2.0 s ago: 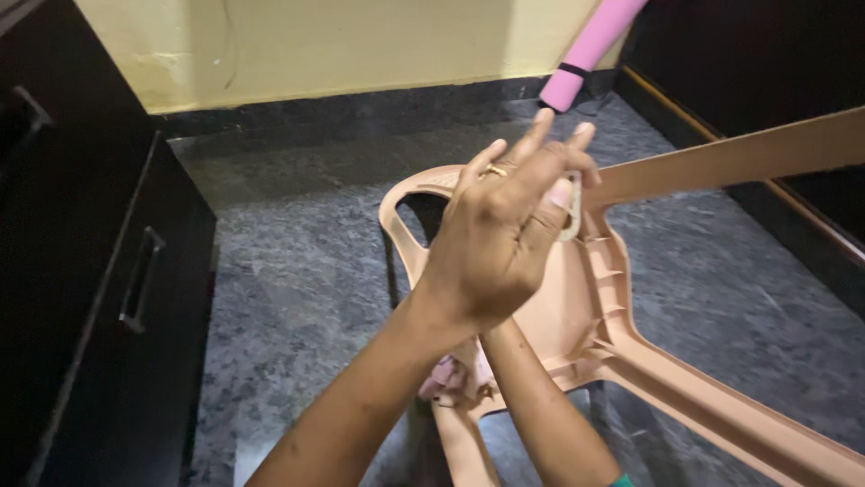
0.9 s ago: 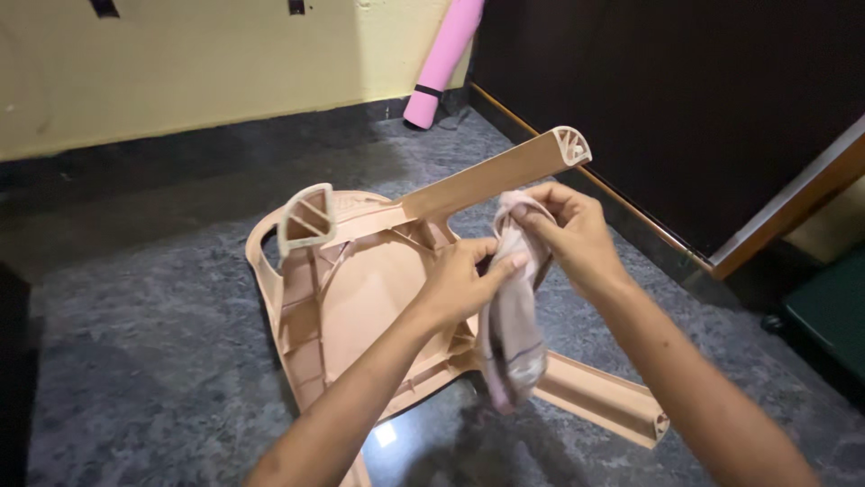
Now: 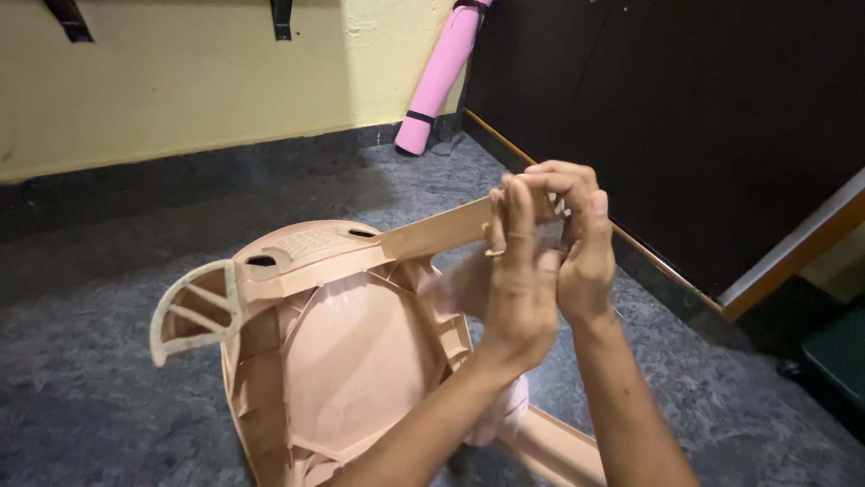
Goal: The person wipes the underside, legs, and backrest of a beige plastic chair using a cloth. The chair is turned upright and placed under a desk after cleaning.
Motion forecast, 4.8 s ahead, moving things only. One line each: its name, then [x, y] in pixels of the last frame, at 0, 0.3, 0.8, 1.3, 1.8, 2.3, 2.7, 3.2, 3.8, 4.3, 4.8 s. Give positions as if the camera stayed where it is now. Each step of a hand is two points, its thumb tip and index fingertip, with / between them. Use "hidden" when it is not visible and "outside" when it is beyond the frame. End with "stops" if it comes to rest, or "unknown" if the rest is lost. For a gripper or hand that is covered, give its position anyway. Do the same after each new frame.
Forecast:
beige plastic chair: [358, 345] [351, 333] [343, 332] [314, 354] [314, 344] [306, 339] [379, 352] [379, 361] [371, 349] [372, 359] [383, 342]
pale pink cloth: [497, 406] [497, 406] [497, 406] [468, 415] [477, 353] [416, 348] [460, 282] [459, 308] [464, 340] [435, 350] [478, 278]
left hand: [546, 259]/[513, 199] [557, 218]/[535, 177] [520, 225]/[494, 181] [474, 223]/[465, 228] [438, 226]/[430, 235] [431, 225]/[437, 223] [417, 218]/[444, 235] [421, 225]/[428, 243] [400, 207]/[429, 242] [429, 231]/[428, 245] [425, 222]/[425, 235]
right hand: [601, 199]/[529, 188] [596, 202]/[548, 180] [548, 255]/[547, 238] [479, 367]/[485, 361] [533, 271]/[508, 263] [471, 245]/[477, 205] [479, 262]/[464, 226] [462, 297]/[450, 285] [462, 269]/[454, 251] [437, 292]/[419, 272] [534, 241]/[498, 210]

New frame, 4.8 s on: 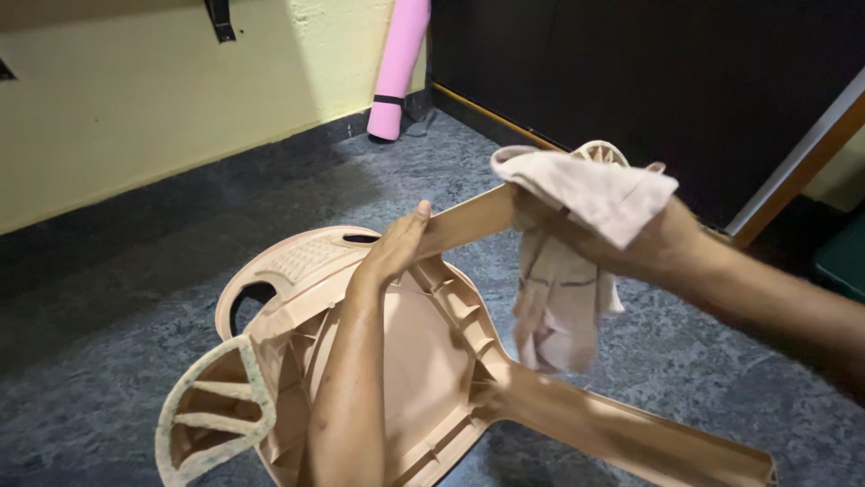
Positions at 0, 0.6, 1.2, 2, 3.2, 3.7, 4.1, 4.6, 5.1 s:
beige plastic chair: [406, 338] [396, 348] [399, 353] [366, 358] [367, 358] [365, 355] [361, 356] [373, 351] [388, 355]
pale pink cloth: [568, 250] [458, 313] [567, 259] outside [603, 483] outside [581, 472] [612, 469] [440, 393]
left hand: [423, 203]/[422, 218] [411, 202]/[419, 220] [419, 231]/[405, 205] [458, 412]/[456, 371] [444, 415]/[453, 379] [441, 413]/[450, 377] [438, 410]/[448, 374] [466, 426]/[449, 363] [318, 356]/[356, 338]
right hand: [558, 199]/[516, 173] [438, 262]/[414, 246] [557, 236]/[513, 220] [620, 433]/[607, 392] [614, 437]/[608, 387] [490, 385]/[498, 365] [574, 419]/[561, 371] [631, 420]/[606, 388] [452, 301]/[432, 299]

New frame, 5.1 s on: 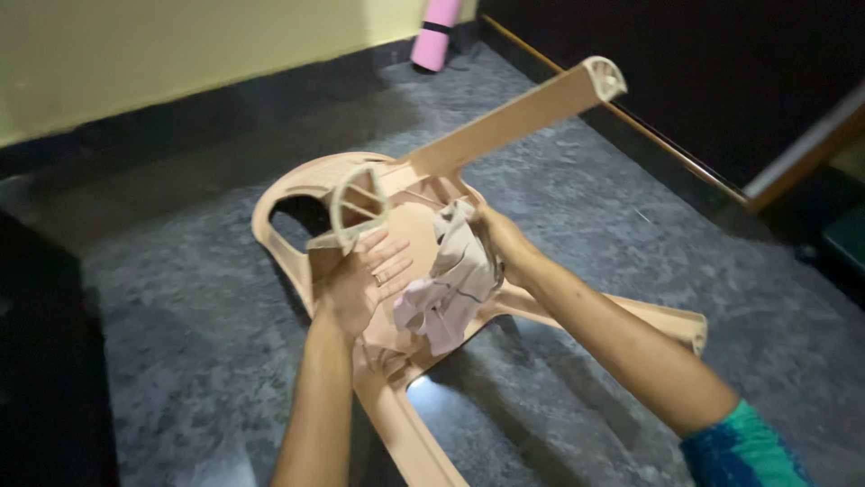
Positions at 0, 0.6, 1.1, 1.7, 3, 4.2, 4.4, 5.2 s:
beige plastic chair: [412, 250] [370, 280] [372, 268] [407, 227] [479, 168] [463, 166] [464, 173] [471, 188]
pale pink cloth: [450, 281] [420, 290] [430, 304] [454, 230] [492, 303] [482, 290] [484, 291] [448, 365]
left hand: [359, 236]/[388, 233] [312, 228]/[318, 235] [335, 239]/[337, 240] [394, 286]/[390, 252] [405, 311]/[376, 268] [410, 279]/[375, 255] [407, 283]/[375, 260] [468, 294]/[455, 282]
right hand: [468, 211]/[453, 211] [398, 202]/[387, 208] [398, 205]/[396, 219] [469, 192]/[458, 208] [533, 202]/[512, 215] [515, 218]/[500, 217] [509, 221]/[495, 221] [509, 245]/[503, 253]

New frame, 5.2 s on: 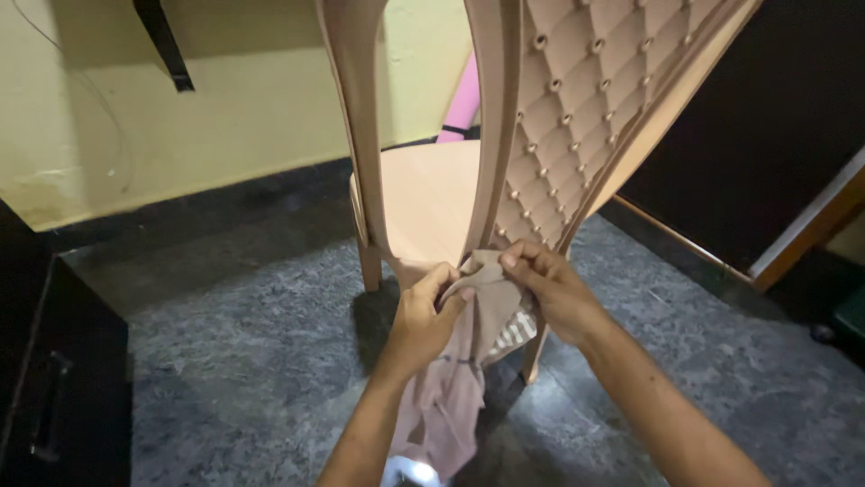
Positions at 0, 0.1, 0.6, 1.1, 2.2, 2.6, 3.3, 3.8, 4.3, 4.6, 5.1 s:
beige plastic chair: [473, 216] [473, 216] [473, 216] [466, 171] [458, 131] [467, 153] [454, 149] [440, 145] [467, 151] [466, 148] [460, 149]
pale pink cloth: [457, 358] [470, 335] [524, 271] [515, 123] [549, 81] [577, 56] [499, 161] [478, 120] [496, 244] [545, 138] [506, 186]
left hand: [473, 293]/[463, 288] [473, 278]/[464, 276] [468, 160]/[430, 137] [433, 106]/[452, 126] [432, 108]/[454, 117] [430, 107]/[452, 110] [421, 108]/[454, 97] [426, 112]/[456, 86] [431, 118]/[456, 101] stops
right hand: [505, 261]/[501, 271] [510, 247]/[500, 255] [615, 177]/[575, 169] outside outside outside [500, 104]/[491, 65] [438, 86]/[433, 33] [496, 225]/[481, 204] outside [493, 168]/[503, 116]

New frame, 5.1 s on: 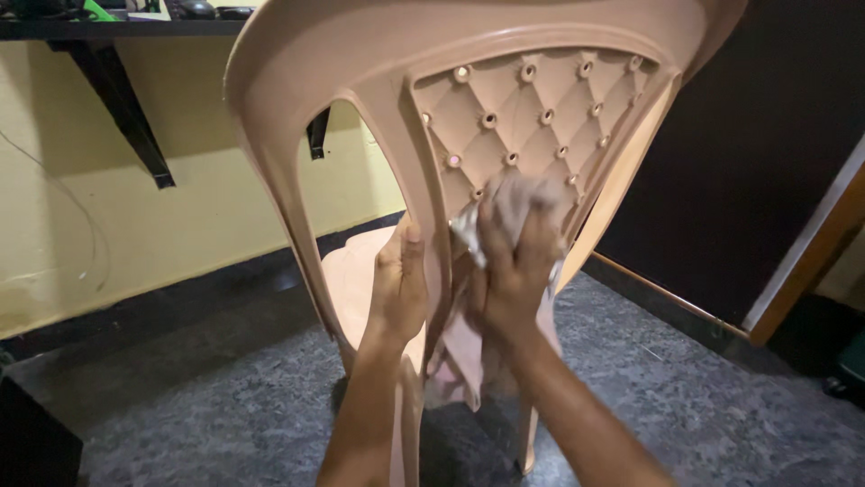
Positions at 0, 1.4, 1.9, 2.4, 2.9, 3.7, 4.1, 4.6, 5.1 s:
beige plastic chair: [446, 243] [460, 263] [442, 283] [461, 277] [461, 251] [484, 257] [484, 256] [491, 254] [477, 259]
pale pink cloth: [493, 277] [495, 333] [504, 281] [478, 379] [528, 254] [578, 276] [572, 256] [516, 363] [540, 334]
left hand: [412, 228]/[440, 207] [420, 227]/[440, 198] [421, 228]/[445, 207] [421, 229]/[445, 211] [419, 226]/[448, 222] [418, 229]/[439, 232] [421, 232]/[442, 232] [424, 224]/[443, 240] [438, 288]/[448, 276]
right hand: [480, 259]/[485, 213] [488, 322]/[513, 272] [449, 246]/[452, 202] [475, 382]/[464, 347] [486, 164]/[574, 94] [546, 269]/[613, 237] [543, 195]/[623, 149] [494, 337]/[542, 306] [512, 285]/[554, 247]

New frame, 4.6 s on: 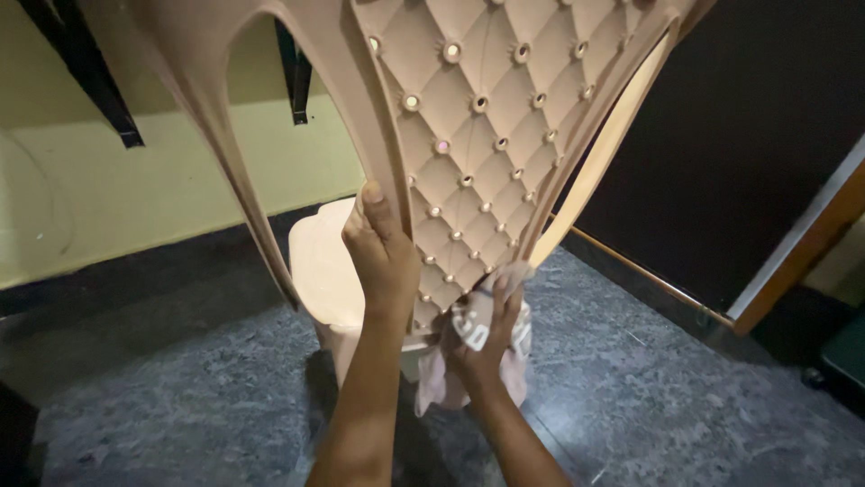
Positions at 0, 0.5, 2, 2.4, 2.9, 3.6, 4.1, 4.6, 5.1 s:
beige plastic chair: [446, 223] [436, 230] [412, 242] [410, 242] [413, 225] [405, 209] [451, 215] [401, 219] [369, 230]
pale pink cloth: [476, 338] [495, 307] [430, 345] [471, 366] [495, 298] [442, 288] [575, 197] [487, 135] [531, 162]
left hand: [371, 187]/[397, 208] [393, 259]/[406, 247] [374, 281]/[414, 268] [390, 281]/[414, 279] [382, 287]/[408, 271] [386, 288]/[409, 293] [385, 284]/[368, 261] [267, 185]/[299, 159] [315, 183]/[335, 163]
right hand: [455, 312]/[505, 281] [468, 256]/[512, 216] [419, 353]/[401, 329] [473, 358]/[448, 339] [510, 212]/[523, 187] [467, 253]/[440, 212] [603, 160]/[662, 86] [470, 3]/outside [455, 36]/outside

